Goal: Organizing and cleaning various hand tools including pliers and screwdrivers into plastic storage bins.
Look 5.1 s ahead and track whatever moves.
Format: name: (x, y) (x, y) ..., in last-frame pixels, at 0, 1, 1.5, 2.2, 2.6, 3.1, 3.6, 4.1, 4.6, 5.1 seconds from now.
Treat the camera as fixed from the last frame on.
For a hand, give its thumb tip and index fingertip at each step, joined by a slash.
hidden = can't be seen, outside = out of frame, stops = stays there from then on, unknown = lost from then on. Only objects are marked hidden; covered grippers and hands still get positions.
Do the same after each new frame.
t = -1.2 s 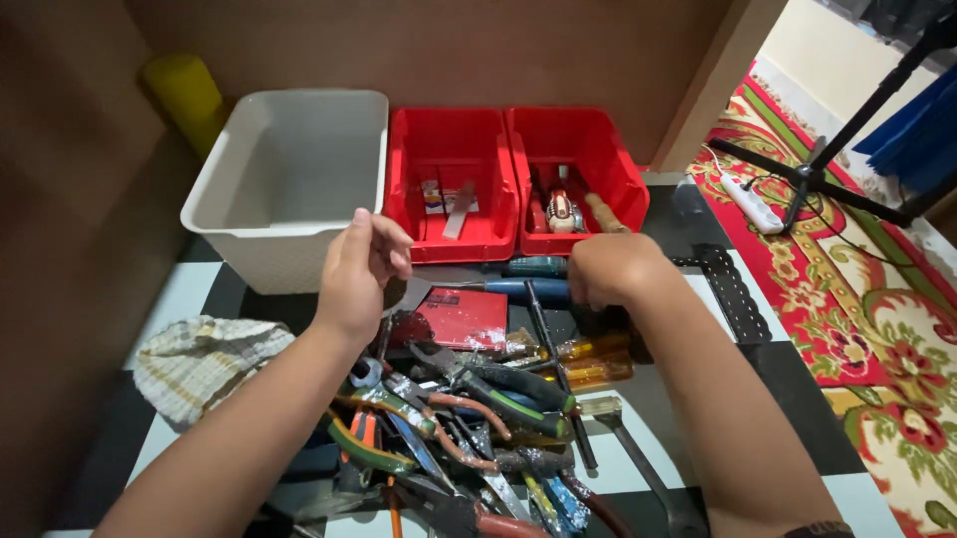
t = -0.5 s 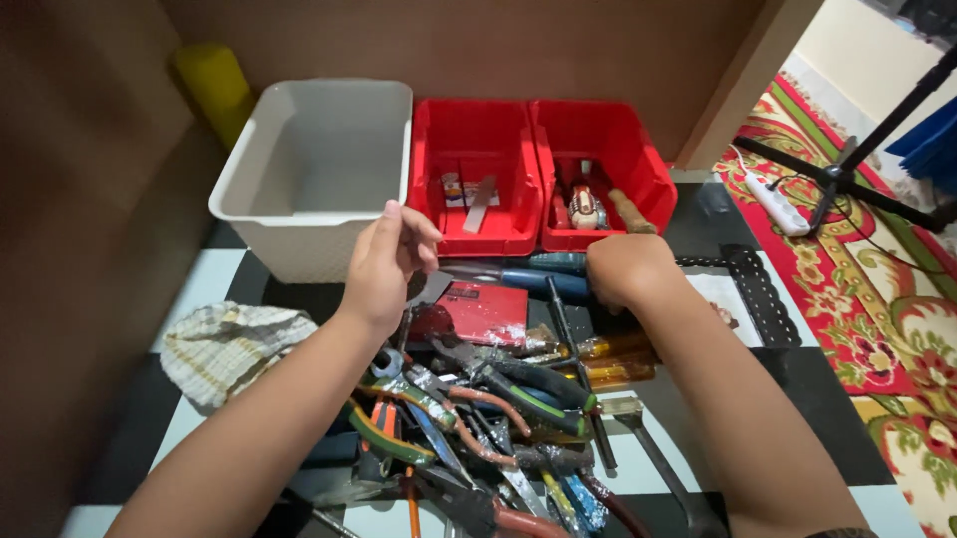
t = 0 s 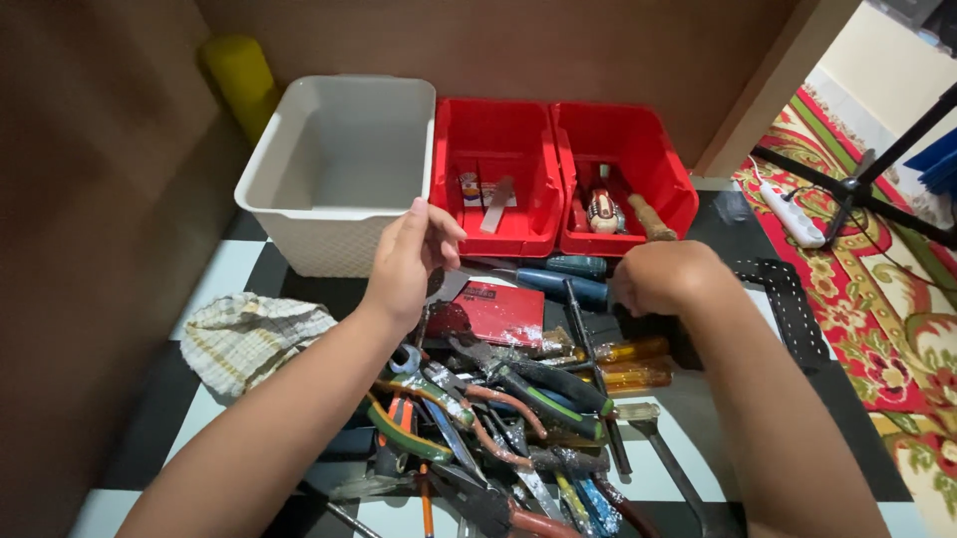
thin black cable tie: hidden (487, 231) (472, 241) (482, 218) (483, 214) (485, 228) (500, 260) (481, 222) (484, 212) (464, 215)
left hand: (414, 201)/(455, 234) (484, 248)/(483, 232) (464, 225)/(463, 216) (452, 218)/(465, 202) (482, 246)/(477, 217) (490, 266)/(496, 218) (496, 288)/(512, 237) (488, 261)/(487, 199) (489, 258)/(487, 218) (470, 231)/(450, 223)
right hand: (646, 305)/(636, 307) (499, 269)/(500, 263) (492, 276)/(493, 271) (502, 263)/(495, 262) (501, 265)/(493, 263) (511, 254)/(501, 248) (507, 263)/(503, 271) (520, 248)/(500, 247) (502, 266)/(493, 272) (488, 284)/(486, 288)

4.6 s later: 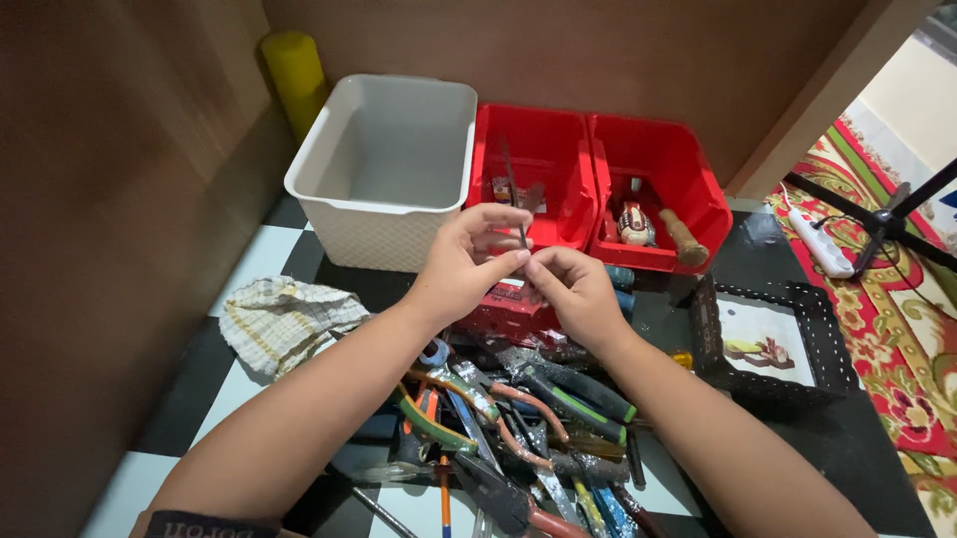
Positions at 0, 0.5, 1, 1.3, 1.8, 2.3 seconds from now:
thin black cable tie: (519, 214) (499, 215) (485, 231) (580, 225) (610, 231) (555, 244)
left hand: (522, 257)/(523, 219) (505, 230)/(487, 221) (467, 204)/(445, 192) (537, 278)/(527, 250) (530, 262)/(530, 252) (523, 251)/(530, 231)
right hand: (532, 267)/(522, 273) (518, 284)/(515, 288) (513, 293)/(521, 289) (550, 251)/(549, 253) (671, 200)/(631, 189) (580, 244)/(548, 227)

